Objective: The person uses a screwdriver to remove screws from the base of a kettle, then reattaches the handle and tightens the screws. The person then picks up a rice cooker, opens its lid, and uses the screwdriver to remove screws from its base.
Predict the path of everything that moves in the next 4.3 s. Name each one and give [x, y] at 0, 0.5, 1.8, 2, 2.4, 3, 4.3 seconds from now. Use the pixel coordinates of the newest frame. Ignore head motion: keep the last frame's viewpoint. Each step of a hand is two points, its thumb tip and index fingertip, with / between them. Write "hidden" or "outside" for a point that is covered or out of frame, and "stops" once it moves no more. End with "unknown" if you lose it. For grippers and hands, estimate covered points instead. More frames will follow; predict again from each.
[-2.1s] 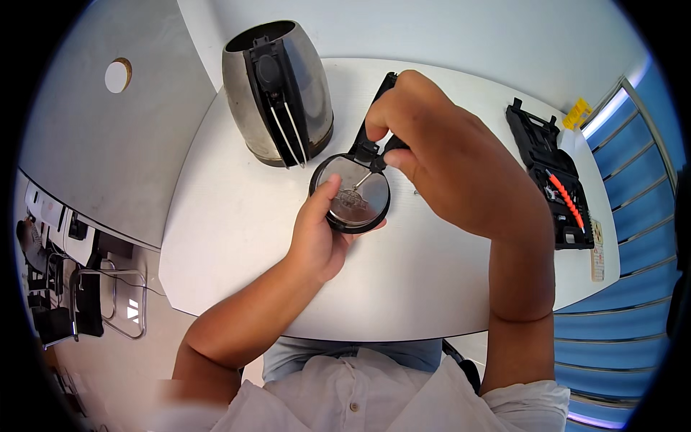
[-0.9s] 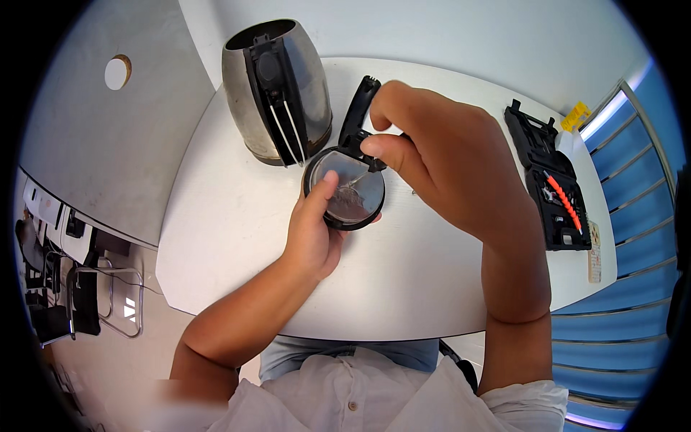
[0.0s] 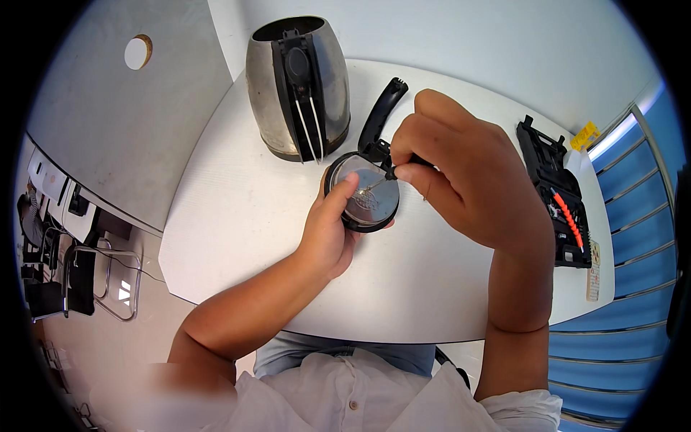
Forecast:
kettle lid with curved black handle cover: [370, 164] [369, 164] [358, 158] [363, 158] [359, 159] [362, 163] [391, 176]
black screwdriver: [402, 167] [412, 154] [411, 163] [418, 160] [406, 168] [410, 172] [465, 163]
left hand: [347, 170]/[368, 169] [345, 169]/[366, 171] [340, 167]/[353, 162] [341, 164]/[361, 168] [348, 168]/[356, 161] [355, 174]/[356, 162] [352, 164]/[395, 163]
right hand: [411, 168]/[418, 161] [423, 149]/[427, 130] [419, 164]/[441, 154] [432, 168]/[441, 137] [429, 177]/[431, 148] [426, 175]/[434, 157] [470, 175]/[473, 164]

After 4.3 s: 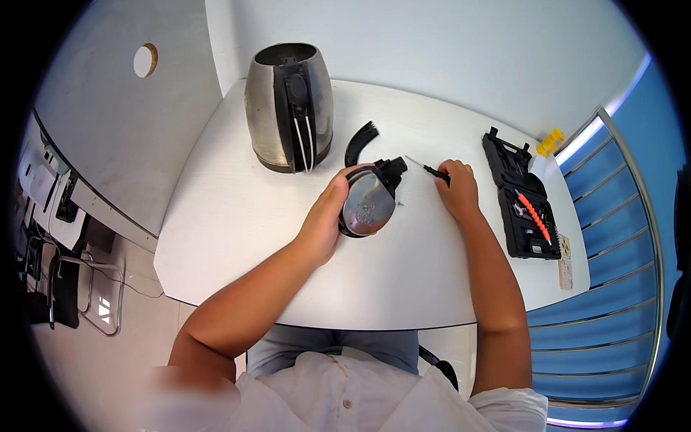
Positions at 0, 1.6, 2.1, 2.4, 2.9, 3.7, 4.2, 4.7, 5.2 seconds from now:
stainless steel kettle body: [289, 109] [287, 108] [309, 137] [301, 136] stops
kettle lid with curved black handle cover: [369, 181] [449, 53] [443, 49] [392, 38] [379, 64] [365, 61] [374, 63] [364, 68] [362, 63]
left hand: [338, 171]/[373, 171] [310, 134]/[313, 130] [326, 84]/[299, 38] [336, 83]/[288, 21] [303, 55]/[317, 26] [284, 63]/[297, 31] [300, 30]/[309, 8] [272, 70]/[284, 47] [270, 75]/[279, 54]
right hand: [439, 183]/[442, 172] [486, 98]/[478, 89] [485, 91]/[468, 81] [433, 75]/[425, 69] [432, 83]/[415, 86] [422, 78]/[407, 72] [424, 71]/[405, 79] [416, 94]/[409, 71] [417, 95]/[411, 72]

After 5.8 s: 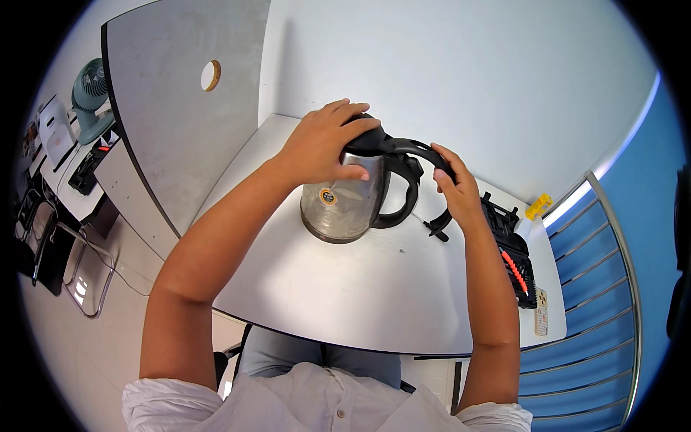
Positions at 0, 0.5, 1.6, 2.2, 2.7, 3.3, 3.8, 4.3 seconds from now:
stainless steel kettle body: [343, 187] [343, 187] [349, 192] [346, 180] [347, 185] [349, 163] [319, 154] [348, 167]
kettle lid with curved black handle cover: [397, 146] [397, 148] [393, 151] [378, 148] [379, 148] [368, 124] [304, 121] [346, 129]
left hand: [366, 176]/[376, 121] [364, 177]/[374, 112] [367, 173]/[369, 120] [408, 223]/[427, 198] [388, 277]/[398, 269] [384, 226]/[367, 186] [341, 181]/[335, 167] [367, 214]/[359, 189]
right hand: [435, 172]/[432, 149] [431, 184]/[434, 159] [401, 205]/[419, 181] [403, 215]/[402, 193] [386, 225]/[390, 210] [367, 179]/[378, 178] [345, 172]/[340, 161] [410, 245]/[409, 244]

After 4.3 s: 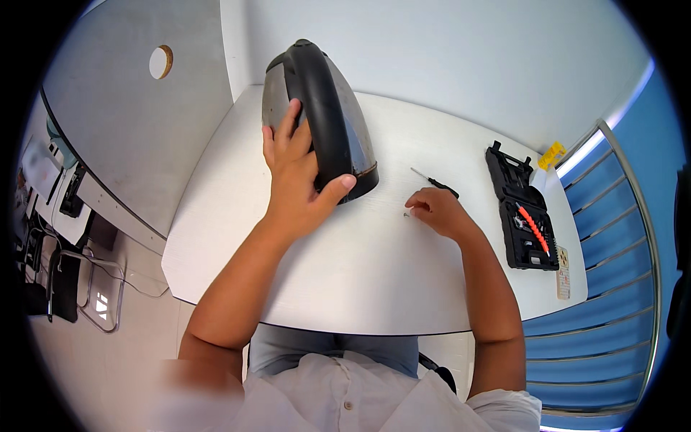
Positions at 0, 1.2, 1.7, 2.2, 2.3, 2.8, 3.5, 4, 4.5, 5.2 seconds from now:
stainless steel kettle body: [318, 124] [298, 124] [294, 125] [297, 126] [297, 126] [297, 126] [301, 126] stops
kettle lid with curved black handle cover: [313, 81] [301, 75] [296, 76] [299, 76] [300, 76] [300, 76] [299, 77] [302, 78] [302, 79] [290, 81]
small silver screw: [406, 214] [345, 180] [342, 179] [347, 178] [348, 178] [344, 182] [342, 182] [342, 183] [340, 185] [331, 177]
left hand: [354, 179]/[341, 149] [331, 151]/[332, 150] [332, 149]/[330, 147] [337, 155]/[330, 155] [337, 155]/[330, 155] [338, 156]/[330, 157] [333, 155]/[330, 149] [332, 154]/[332, 146] [332, 155]/[332, 146] [321, 148]/[324, 144]
right hand: [415, 208]/[414, 206] [348, 183]/[350, 180] [341, 185]/[346, 180] [344, 184]/[354, 181] [347, 183]/[358, 181] [344, 185]/[351, 184] [352, 185]/[347, 185] [349, 186]/[347, 184] [350, 183]/[345, 182] [426, 160]/[428, 152]

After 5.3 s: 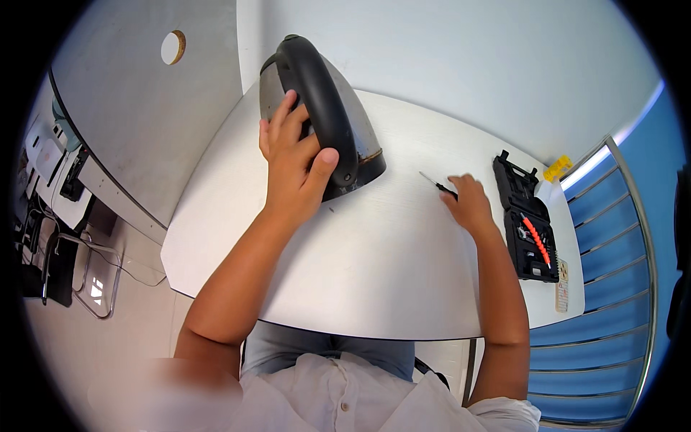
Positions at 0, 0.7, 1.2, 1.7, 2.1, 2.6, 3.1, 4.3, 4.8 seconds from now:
black screwdriver: [445, 189] [454, 186] [334, 176] [298, 177] [290, 179] [261, 183] [249, 185] [314, 179] [289, 184]
right hand: [447, 190]/[451, 181] [463, 184]/[464, 164] [403, 175]/[402, 158] [396, 170]/[395, 154] [392, 171]/[390, 156] [371, 170]/[372, 160] [359, 169]/[347, 125] [357, 180]/[360, 152] [368, 159]/[364, 149]

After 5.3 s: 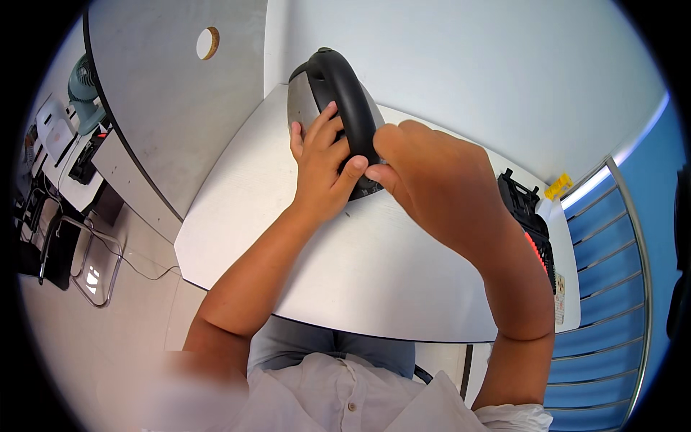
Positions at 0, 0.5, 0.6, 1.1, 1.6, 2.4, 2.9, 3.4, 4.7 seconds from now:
stainless steel kettle body: [337, 125] [334, 125] [333, 124] [336, 125] [333, 125] [335, 125] [339, 124] [327, 127] [349, 161]
kettle lid with curved black handle cover: [340, 84] [334, 84] [334, 83] [339, 84] [333, 84] [335, 84] [341, 83] [320, 87] [346, 127]
black screwdriver: [381, 163] [372, 164] [371, 164] [370, 162] [390, 167] [399, 179] [395, 172] [404, 169] hidden
left hand: [368, 157]/[365, 147] [364, 153]/[362, 145] [364, 152]/[362, 144] [368, 157]/[363, 147] [364, 153]/[361, 145] [367, 156]/[362, 148] [370, 161]/[363, 150] [370, 158]/[355, 145] [341, 143]/[355, 104]
right hand: [408, 170]/[404, 162] [388, 169]/[389, 165] [385, 177]/[389, 171] [386, 170]/[383, 162] [398, 185]/[378, 158] [385, 189]/[392, 169] [391, 174]/[401, 160] [376, 167]/[397, 151] [382, 174]/[392, 153]

